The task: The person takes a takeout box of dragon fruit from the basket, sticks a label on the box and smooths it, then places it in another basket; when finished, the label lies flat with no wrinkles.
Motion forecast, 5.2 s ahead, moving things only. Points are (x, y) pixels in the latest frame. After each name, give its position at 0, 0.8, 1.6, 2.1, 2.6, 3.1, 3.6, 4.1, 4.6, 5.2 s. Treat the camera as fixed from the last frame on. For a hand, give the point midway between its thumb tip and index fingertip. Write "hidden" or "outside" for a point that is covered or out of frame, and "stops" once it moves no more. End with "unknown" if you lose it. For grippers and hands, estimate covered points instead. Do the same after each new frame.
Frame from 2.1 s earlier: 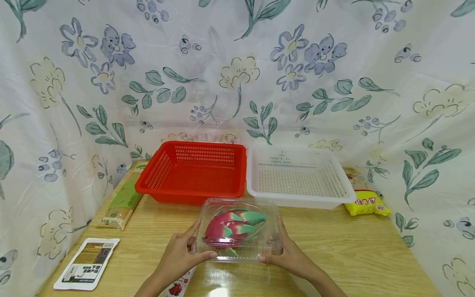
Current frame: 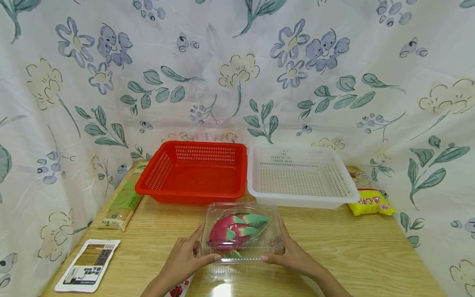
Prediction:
dragon fruit label sticker: (186, 274) (186, 274) (186, 274) (184, 258) (170, 248) (169, 225) (202, 231) (214, 235) (215, 245) (209, 257)
white sticker backing strip: (179, 290) (179, 290) (179, 290) (179, 269) (167, 260) (166, 237) (197, 245) (207, 248) (206, 260) (204, 266)
left hand: (208, 239) (196, 246) (177, 275) (178, 271) (169, 255) (167, 233) (196, 239) (208, 244) (212, 250) (211, 251)
right hand: (266, 233) (267, 237) (276, 237) (277, 236) (279, 234) (263, 230) (209, 245) (203, 248) (204, 254) (207, 253)

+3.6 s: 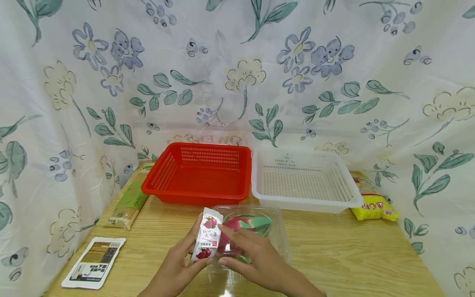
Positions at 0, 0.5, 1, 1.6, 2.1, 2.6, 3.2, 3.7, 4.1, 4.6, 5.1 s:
dragon fruit label sticker: (210, 228) (222, 232) (222, 242) (217, 254) (231, 238) (241, 221) (249, 218) (247, 215) (246, 216) (247, 219) (247, 221)
white sticker backing strip: (206, 240) (217, 242) (216, 254) (213, 260) (219, 254) (212, 255) (188, 254) (189, 257) (188, 261) (187, 260) (188, 249)
left hand: (202, 237) (214, 242) (217, 249) (217, 250) (214, 252) (204, 256) (188, 245) (189, 249) (185, 254) (186, 247) (201, 252)
right hand: (215, 244) (209, 246) (210, 253) (212, 251) (227, 235) (241, 229) (247, 217) (243, 216) (242, 217) (243, 219) (243, 220)

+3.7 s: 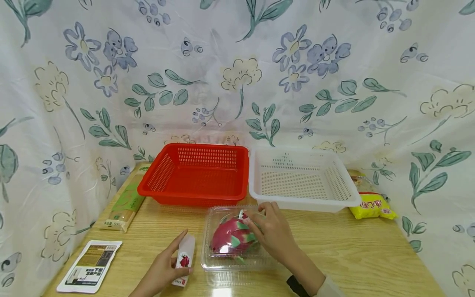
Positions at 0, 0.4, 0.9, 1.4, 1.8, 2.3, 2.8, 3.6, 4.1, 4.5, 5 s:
left hand: (186, 251) (182, 256) (183, 249) (198, 254) (203, 258) (207, 259) (205, 262) (205, 261) (206, 260) (206, 260) (207, 255)
right hand: (240, 217) (239, 217) (240, 219) (240, 221) (240, 223) (240, 226) (240, 218) (237, 222) (239, 224) (247, 224) (268, 219)

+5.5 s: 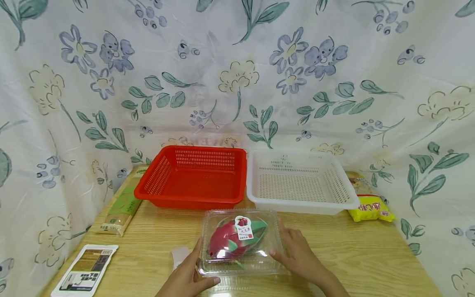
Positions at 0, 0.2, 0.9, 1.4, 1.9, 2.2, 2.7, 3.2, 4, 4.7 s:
dragon fruit label sticker: (243, 228) (243, 228) (244, 228) (243, 228) (242, 230) (241, 229) (240, 226) (240, 223) (240, 220) (240, 217)
left hand: (205, 256) (207, 255) (205, 255) (206, 254) (207, 254) (207, 254) (204, 253) (205, 249) (204, 245) (204, 245)
right hand: (270, 234) (270, 238) (267, 243) (265, 243) (266, 244) (265, 243) (267, 241) (266, 238) (268, 235) (268, 232)

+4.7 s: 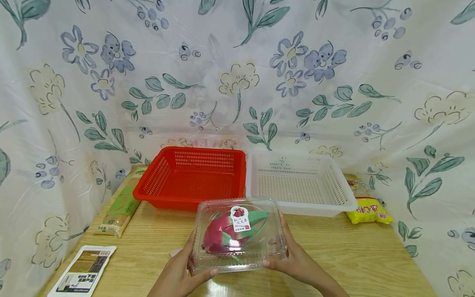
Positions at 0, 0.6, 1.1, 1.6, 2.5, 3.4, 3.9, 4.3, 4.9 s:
clear plastic box with dragon fruit: (239, 235) (240, 233) (240, 232) (242, 231) (243, 229) (247, 226) (248, 224) (249, 221) (250, 220)
dragon fruit label sticker: (240, 219) (241, 217) (241, 215) (242, 213) (244, 212) (248, 209) (250, 207) (250, 205) (252, 204)
left hand: (204, 246) (204, 244) (204, 242) (205, 241) (207, 238) (210, 235) (211, 233) (212, 230) (213, 229)
right hand: (268, 234) (268, 232) (269, 230) (270, 229) (272, 227) (277, 225) (278, 223) (279, 221) (279, 220)

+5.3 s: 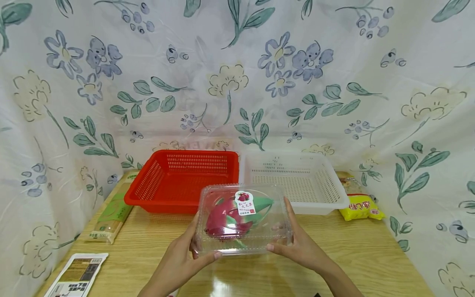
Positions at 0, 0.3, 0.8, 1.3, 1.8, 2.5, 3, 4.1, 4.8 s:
clear plastic box with dragon fruit: (243, 219) (245, 218) (248, 218) (250, 216) (251, 215) (253, 213) (257, 211) (259, 205) (261, 199)
dragon fruit label sticker: (244, 203) (247, 202) (249, 202) (251, 201) (254, 200) (255, 197) (259, 196) (262, 191) (264, 185)
left hand: (206, 229) (208, 228) (211, 228) (213, 226) (216, 223) (217, 221) (222, 219) (225, 213) (228, 206)
right hand: (272, 218) (273, 217) (277, 218) (278, 216) (280, 215) (282, 214) (285, 212) (287, 207) (287, 202)

